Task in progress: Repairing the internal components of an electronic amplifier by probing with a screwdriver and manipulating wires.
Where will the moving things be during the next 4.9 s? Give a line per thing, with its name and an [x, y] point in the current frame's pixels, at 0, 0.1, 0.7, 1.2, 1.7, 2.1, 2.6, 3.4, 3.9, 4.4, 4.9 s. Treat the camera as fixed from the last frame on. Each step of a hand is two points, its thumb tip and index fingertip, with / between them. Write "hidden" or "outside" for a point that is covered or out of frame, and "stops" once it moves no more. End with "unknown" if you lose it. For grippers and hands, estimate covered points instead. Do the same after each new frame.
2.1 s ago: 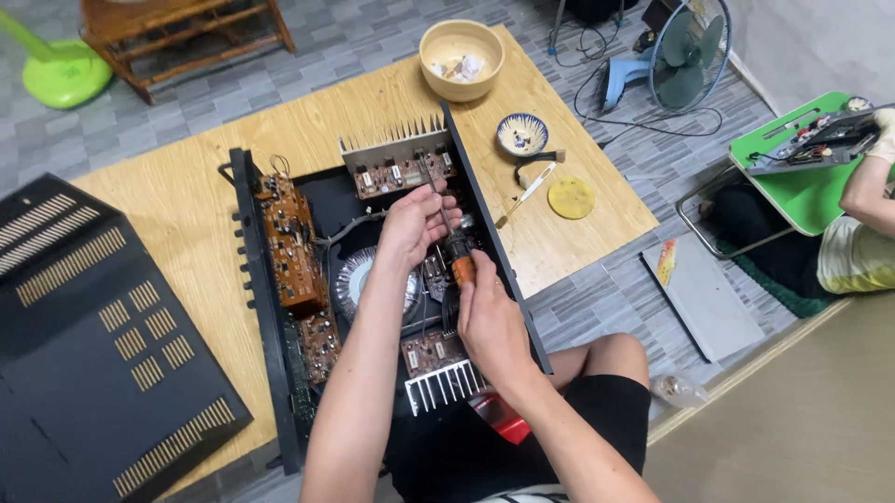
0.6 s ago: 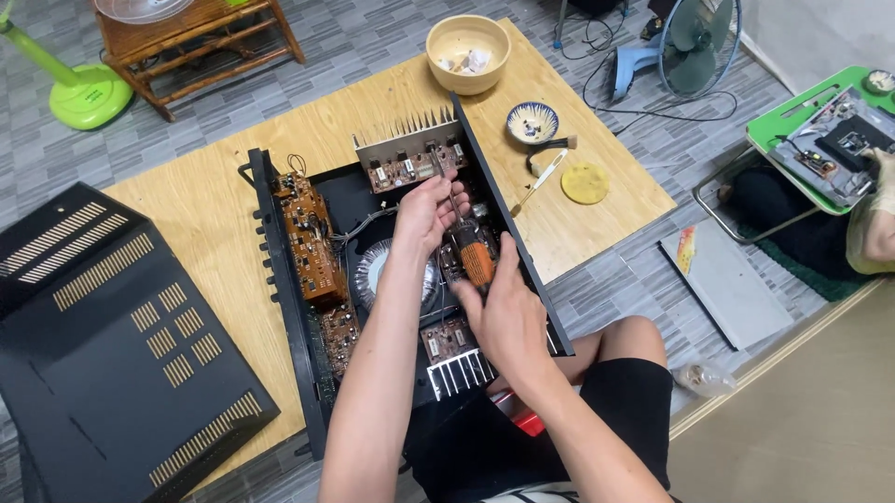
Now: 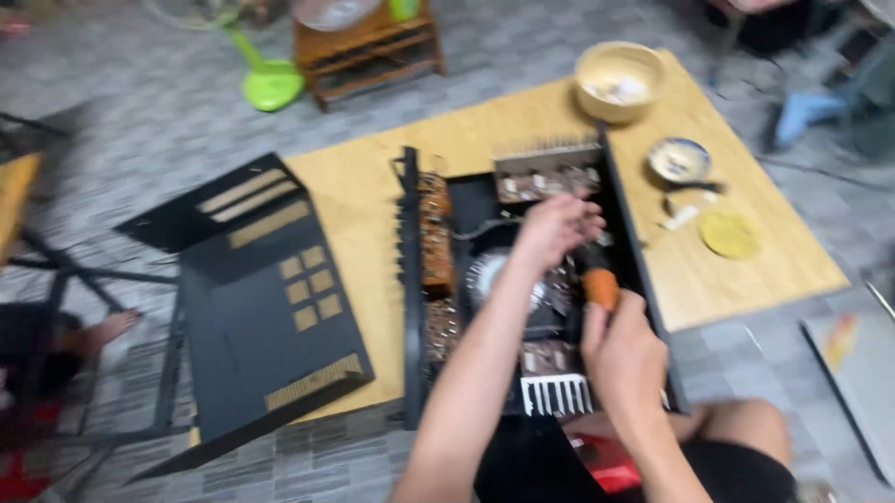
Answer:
left hand: [586, 205]/[589, 195] [583, 205]/[585, 191] [579, 207]/[584, 192] [583, 205]/[581, 191] [582, 203]/[579, 187] [582, 204]/[578, 188] [586, 211]/[577, 186] [579, 212]/[570, 190] [582, 208]/[591, 201] [581, 206]/[587, 197] [580, 202]/[585, 194]
right hand: [597, 308]/[619, 301] [608, 298]/[616, 305] [589, 305]/[631, 281] [584, 306]/[623, 272] [585, 300]/[628, 272] [613, 290]/[625, 276] [596, 288]/[607, 289] [575, 323]/[603, 282] [580, 313]/[615, 284] [591, 305]/[615, 286] [593, 298]/[614, 284]

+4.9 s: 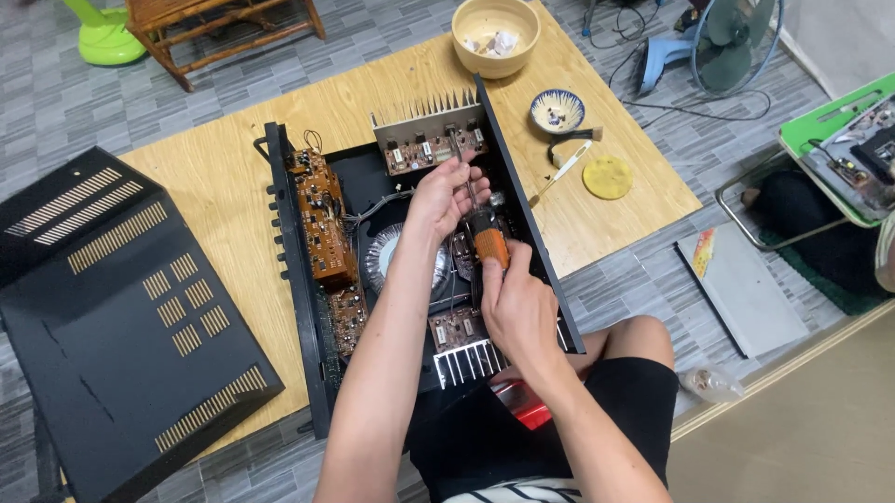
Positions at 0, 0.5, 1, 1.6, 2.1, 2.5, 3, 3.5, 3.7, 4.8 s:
right hand: [485, 266]/[505, 247] [477, 272]/[506, 233] [472, 282]/[502, 238] [481, 269]/[498, 234] [474, 282]/[500, 233] [472, 284]/[500, 230] [473, 286]/[490, 241] [479, 272]/[493, 234] [466, 296]/[496, 238] [482, 270]/[496, 247]

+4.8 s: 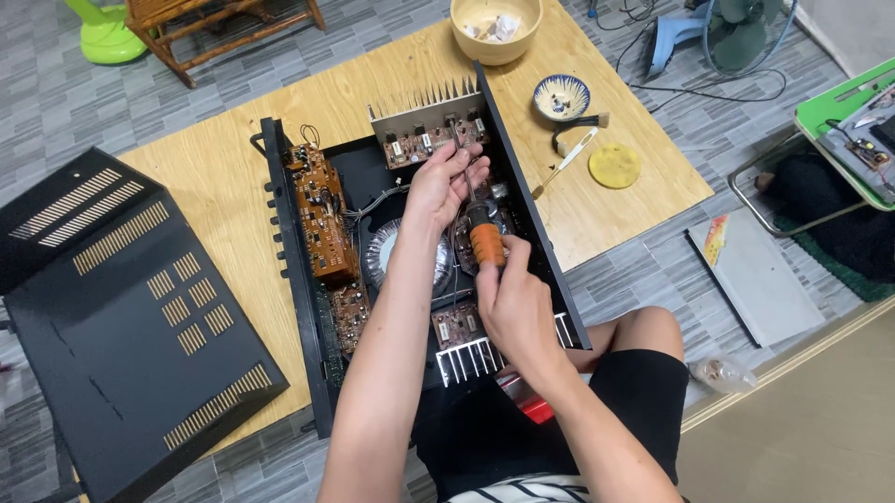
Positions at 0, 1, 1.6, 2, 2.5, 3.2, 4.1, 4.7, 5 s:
orange-handled screwdriver: [480, 221] [484, 216] [435, 280] [447, 343] [458, 406] [597, 352] [547, 285] [535, 298] [551, 304]
small metal screw: hidden hidden hidden hidden hidden hidden hidden [585, 275] [611, 264]
left hand: [466, 149]/[463, 136] [469, 150]/[465, 135] [416, 191]/[417, 163] unknown
right hand: [481, 264]/[496, 239] [482, 248]/[502, 238] [607, 101]/[605, 100] [582, 98]/[578, 102] [590, 101]/[592, 97] [628, 322]/[634, 315] [587, 262]/[591, 262] [590, 272]/[599, 274] [614, 260]/[616, 268]

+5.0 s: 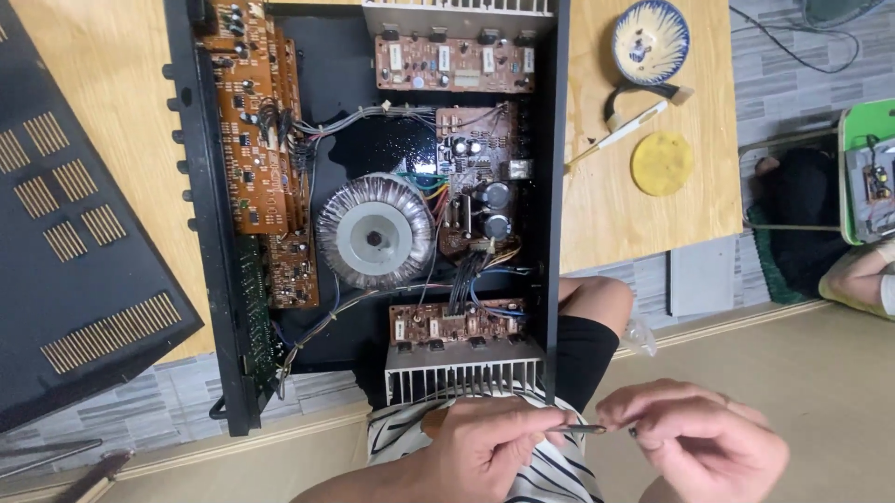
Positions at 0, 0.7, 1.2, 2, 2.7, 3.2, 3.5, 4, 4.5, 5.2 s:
orange-handled screwdriver: [538, 426] [554, 431] [551, 422] [454, 419] [429, 261] [428, 247] [428, 240] [433, 235] [458, 232] [438, 226]
small metal screw: [632, 432] [624, 428] [580, 369] [497, 260] hidden hidden hidden hidden hidden hidden
left hand: [543, 424]/[570, 409] [554, 435]/[579, 415] [539, 432]/[568, 402] [475, 340]/[508, 348] [429, 134]/[436, 96] [436, 122]/[431, 82] [437, 118]/[430, 75] [439, 120]/[428, 83] [448, 100]/[448, 86] [446, 93]/[454, 84]
right hand: [640, 435]/[635, 435] [643, 434]/[634, 429] [608, 406]/[603, 410] [492, 280]/[481, 274] [423, 345]/[440, 267] [421, 324]/[436, 257] [420, 317]/[440, 252] [438, 302]/[441, 248] [478, 306]/[488, 269] [400, 340]/[457, 283]

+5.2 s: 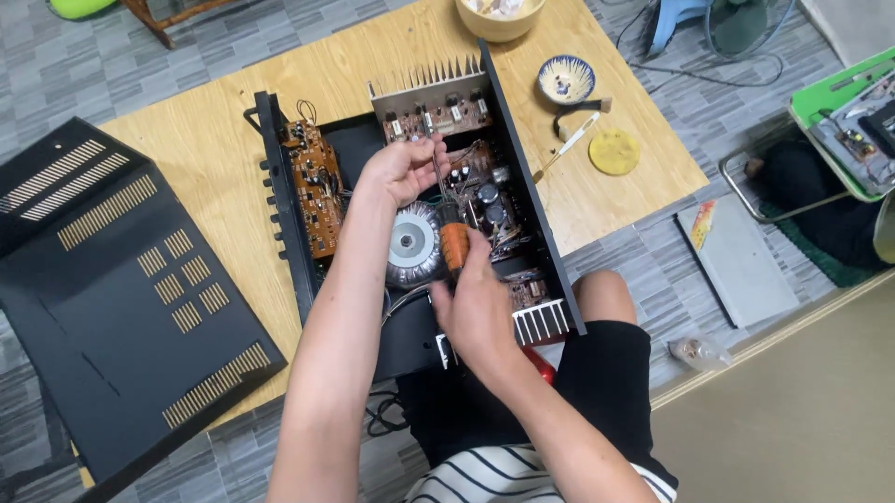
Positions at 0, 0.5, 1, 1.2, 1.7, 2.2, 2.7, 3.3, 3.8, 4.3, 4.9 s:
right hand: [436, 289]/[467, 234] [437, 281]/[477, 244] [443, 274]/[467, 259] [434, 288]/[471, 250] [447, 280]/[476, 257] [446, 266]/[474, 266] [452, 280]/[479, 254] [453, 259]/[479, 267] [443, 257]/[474, 273] [451, 251]/[476, 270] [439, 276]/[482, 258]

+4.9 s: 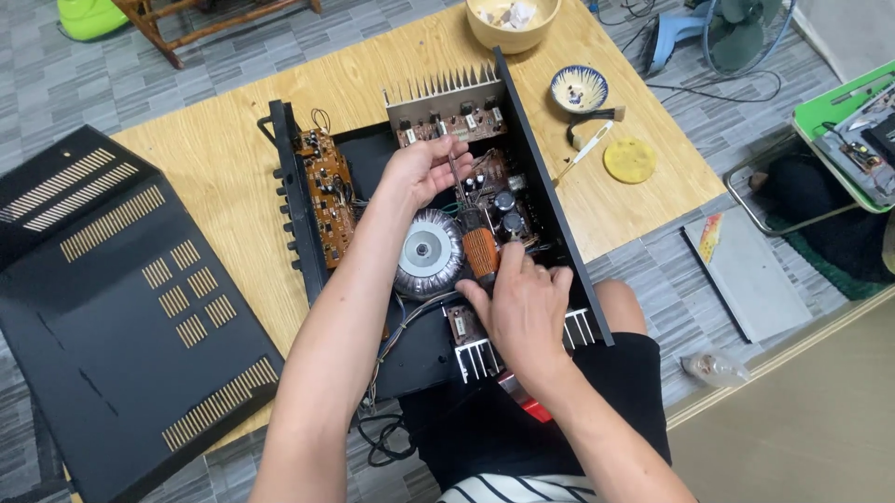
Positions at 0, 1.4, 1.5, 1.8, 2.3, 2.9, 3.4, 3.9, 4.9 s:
left hand: [450, 137]/[458, 138] [449, 133]/[458, 136] [449, 132]/[458, 136] [448, 133]/[456, 135] [450, 138]/[457, 135] [452, 155]/[459, 147] stops
right hand: [461, 284]/[506, 264] [474, 274]/[493, 238] [469, 265]/[492, 246] [480, 284]/[498, 240] [480, 275]/[503, 241] [476, 270]/[487, 243] [467, 264]/[498, 260] [468, 265]/[498, 261] [475, 273]/[492, 251]

